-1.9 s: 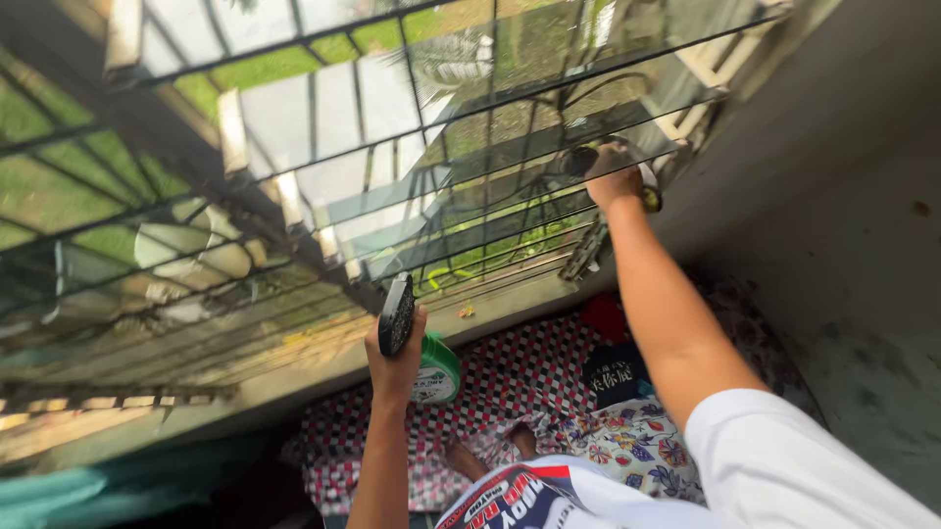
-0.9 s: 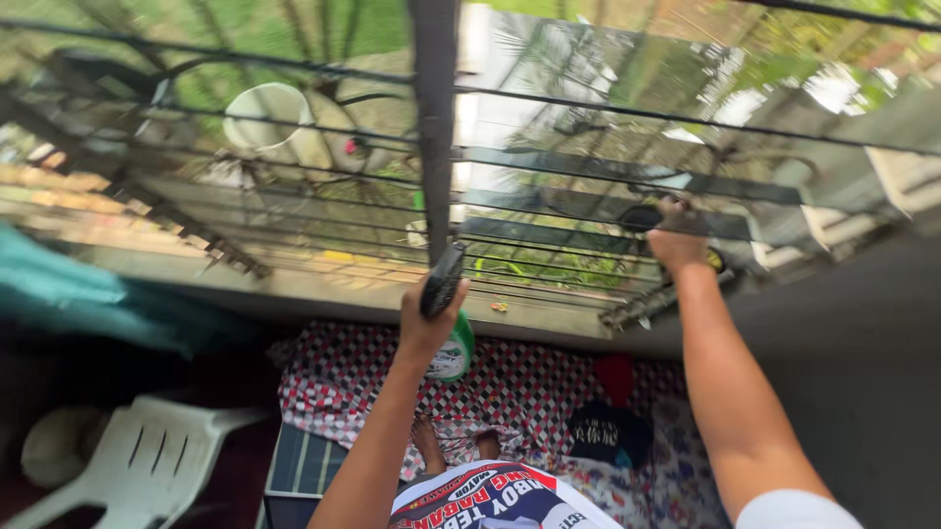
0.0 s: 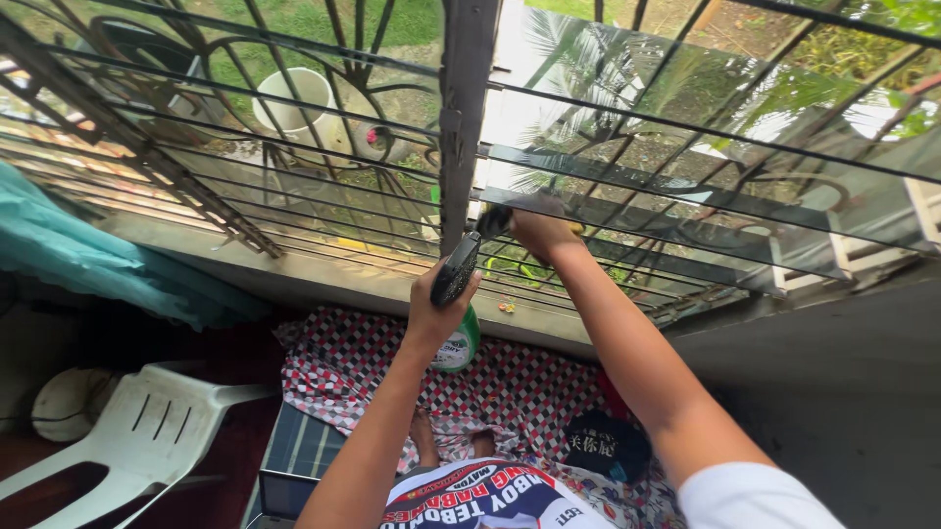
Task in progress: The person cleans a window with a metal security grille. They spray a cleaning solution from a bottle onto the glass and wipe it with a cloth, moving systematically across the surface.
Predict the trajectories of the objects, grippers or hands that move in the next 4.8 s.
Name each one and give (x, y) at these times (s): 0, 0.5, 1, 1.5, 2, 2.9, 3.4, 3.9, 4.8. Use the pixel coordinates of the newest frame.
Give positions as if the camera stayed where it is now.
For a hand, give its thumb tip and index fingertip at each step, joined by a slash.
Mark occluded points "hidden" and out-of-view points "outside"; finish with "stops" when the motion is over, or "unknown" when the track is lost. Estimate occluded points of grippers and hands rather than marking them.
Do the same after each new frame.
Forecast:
green spray bottle with black trigger: (456, 316) (448, 317) (454, 313) (484, 322) (469, 326) (471, 325) (496, 323) (482, 323) (494, 326)
yellow and gray cloth: (518, 219) (503, 227) (517, 210) (687, 239) (546, 232) (560, 247) (633, 261) (570, 231) (691, 272)
left hand: (479, 273)/(469, 266) (466, 273)/(457, 274) (471, 273)/(462, 275) (508, 280)/(496, 286) (486, 283)/(480, 286) (491, 284)/(479, 293) (519, 284)/(507, 287) (502, 281)/(490, 290) (518, 286)/(503, 292)
right hand: (516, 216)/(516, 217) (490, 218)/(478, 204) (493, 181)/(495, 166) (692, 241)/(686, 216) (541, 218)/(540, 217) (555, 257)/(545, 230) (647, 271)/(625, 247) (559, 227)/(564, 232) (664, 262)/(674, 259)

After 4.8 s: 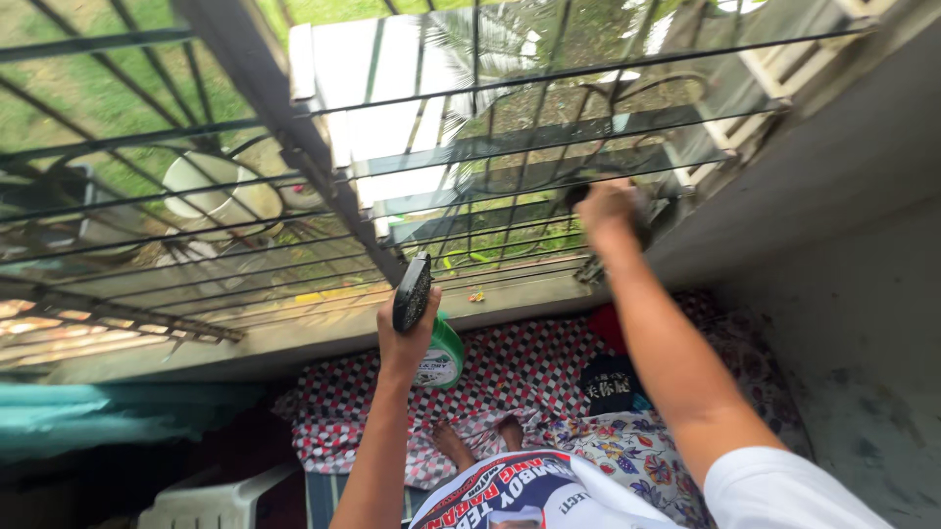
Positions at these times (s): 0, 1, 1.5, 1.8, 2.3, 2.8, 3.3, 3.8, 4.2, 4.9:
green spray bottle with black trigger: (431, 335) (414, 338) (432, 325) (452, 316) (461, 317) (446, 319) (469, 309) (504, 309) (521, 301) (487, 321)
yellow and gray cloth: (609, 198) (625, 194) (480, 211) (665, 167) (491, 211) (672, 161) (488, 214) (673, 159) (539, 205) (549, 202)
left hand: (437, 289)/(428, 299) (413, 293)/(410, 303) (437, 278)/(431, 288) (457, 273)/(451, 285) (469, 273)/(460, 280) (457, 273)/(450, 280) (486, 265)/(472, 273) (514, 264)/(499, 274) (534, 255)/(519, 266) (489, 274)/(481, 288)
right hand: (581, 200)/(590, 193) (599, 189)/(603, 178) (486, 211)/(465, 202) (665, 168)/(662, 153) (459, 210)/(462, 209) (664, 154)/(665, 137) (480, 219)/(485, 219) (670, 152)/(669, 141) (535, 199)/(531, 188) (544, 198)/(540, 189)

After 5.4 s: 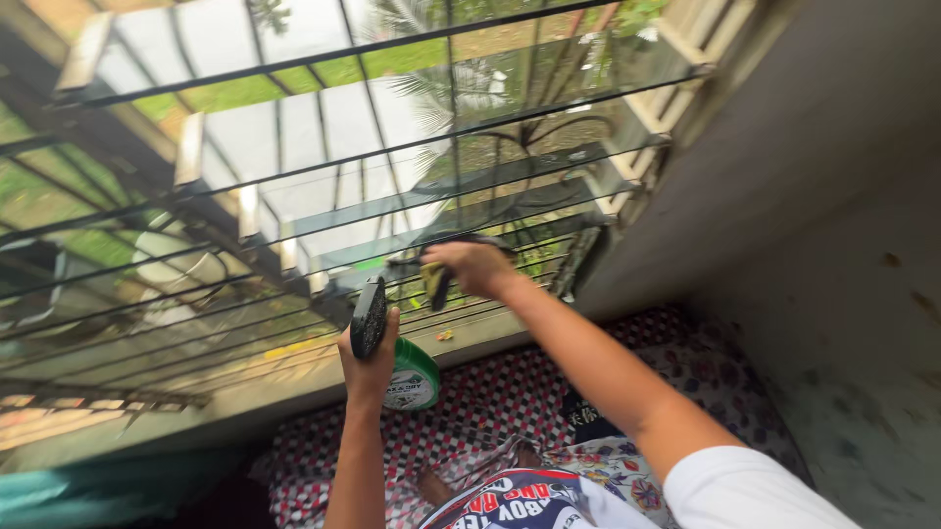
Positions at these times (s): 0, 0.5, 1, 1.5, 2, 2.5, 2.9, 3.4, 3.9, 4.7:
green spray bottle with black trigger: (398, 361) (481, 334) (487, 312) (497, 306) (502, 321) (499, 303) (489, 333) (426, 381) (393, 370) (395, 374)
yellow and gray cloth: (447, 267) (547, 244) (608, 220) (616, 213) (647, 226) (644, 151) (585, 266) (595, 219) (572, 214) (609, 213)
louvered glass window slats: (441, 191) (441, 191) (441, 191) (480, 166) (495, 163) (473, 149) (436, 184) stops
left hand: (396, 311)/(389, 322) (494, 288)/(478, 304) (502, 269)/(490, 281) (514, 260)/(501, 271) (519, 273)/(503, 282) (519, 258)/(503, 260) (506, 288)/(490, 296) (436, 345)/(426, 353) (406, 333)/(397, 342) (409, 338)/(400, 347)
right hand: (455, 269)/(424, 259) (556, 246)/(538, 237) (625, 230)/(615, 207) (637, 197)/(621, 192) (673, 210)/(664, 199) (665, 136)/(677, 124) (623, 241)/(620, 236) (587, 215)/(583, 218) (568, 205)/(587, 202) (603, 214)/(613, 217)

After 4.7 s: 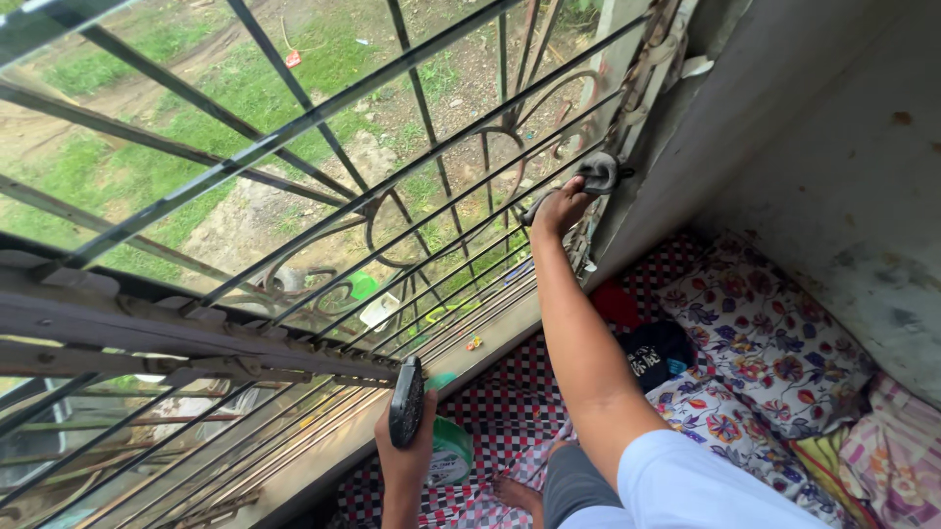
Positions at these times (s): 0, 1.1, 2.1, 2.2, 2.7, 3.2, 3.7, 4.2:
green spray bottle with black trigger: (432, 436) (456, 429) (454, 436) (449, 434) (443, 436) (441, 437) (451, 434) (444, 446)
yellow and gray cloth: (585, 179) (487, 231) (551, 182) (503, 219) (556, 180) (540, 197) (450, 260) (567, 183)
left hand: (433, 393)/(427, 404) (462, 380)/(450, 387) (455, 387)/(449, 395) (452, 387)/(446, 389) (444, 389)/(438, 394) (442, 389)/(436, 401) (454, 386)/(444, 395) (443, 397)/(438, 404)
right hand: (581, 183)/(590, 181) (472, 236)/(495, 211) (532, 193)/(552, 171) (493, 229)/(516, 198) (553, 183)/(557, 167) (543, 196)/(538, 199) (448, 271)/(456, 250) (560, 188)/(571, 174)

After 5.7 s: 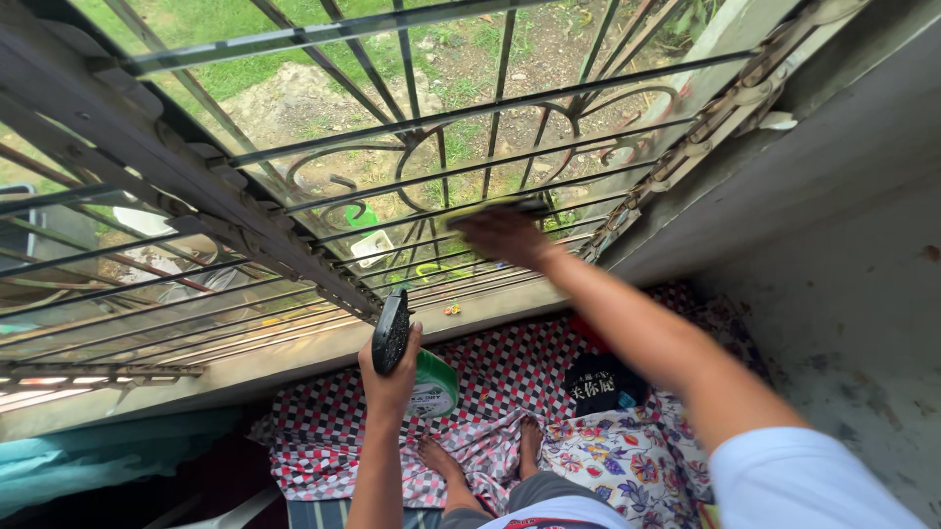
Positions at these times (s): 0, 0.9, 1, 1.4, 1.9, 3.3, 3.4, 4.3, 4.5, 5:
green spray bottle with black trigger: (416, 372) (370, 403) (367, 406) (369, 398) (379, 393) (363, 395) (364, 398) (348, 401) stops
yellow and gray cloth: (500, 215) (510, 220) (520, 214) (413, 237) (539, 199) (482, 227) (533, 213) (461, 217) (404, 237) (496, 213)
left hand: (418, 326)/(413, 339) (366, 355)/(364, 368) (364, 358)/(362, 368) (368, 350)/(366, 358) (381, 344)/(376, 358) (369, 348)/(365, 353) (371, 349)/(366, 351) (351, 351)/(347, 349) stops
right hand: (472, 249)/(455, 227) (495, 242)/(470, 234) (509, 239)/(481, 227) (391, 264)/(366, 249) (515, 231)/(490, 219) (470, 240)/(446, 232) (519, 229)/(505, 217) (436, 244)/(421, 230) (387, 263)/(368, 250) (478, 231)/(467, 222)

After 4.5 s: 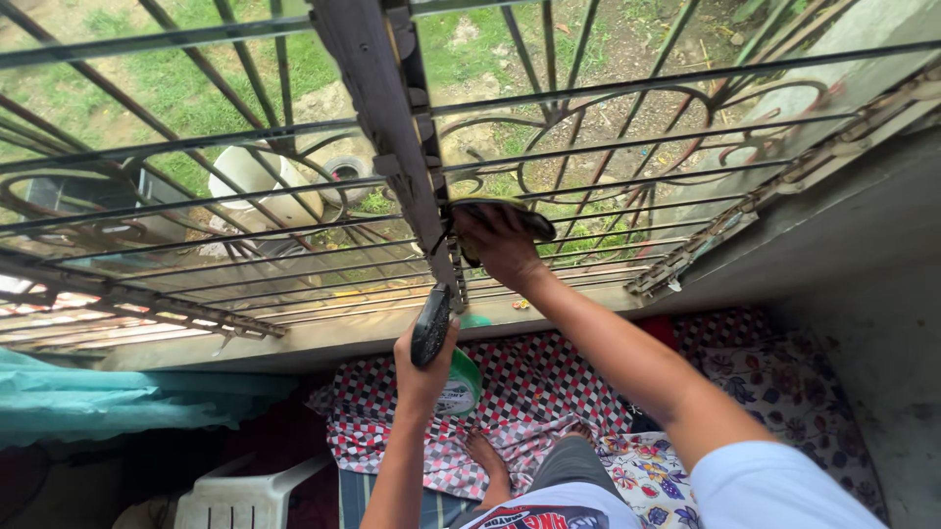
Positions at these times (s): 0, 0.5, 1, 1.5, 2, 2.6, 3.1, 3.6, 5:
green spray bottle with black trigger: (448, 370) (451, 369) (437, 366) (466, 369) (478, 357) (542, 343) (522, 345) (519, 339) (538, 340)
yellow and gray cloth: (497, 222) (599, 206) (496, 229) (535, 224) (635, 204) (626, 211) (740, 174) (698, 177) (648, 202)
left hand: (456, 322)/(448, 324) (459, 322)/(455, 323) (443, 319)/(437, 326) (476, 321)/(469, 325) (492, 313)/(482, 317) (560, 305)/(544, 311) (537, 305)/(525, 318) (534, 300)/(522, 312) (556, 303)/(538, 313)
right hand: (476, 246)/(461, 231) (577, 223)/(566, 212) (484, 241)/(456, 229) (505, 235)/(492, 211) (614, 203)/(605, 186) (629, 210)/(618, 189) (730, 181)/(790, 156) (687, 187)/(719, 174) (655, 201)/(655, 192)

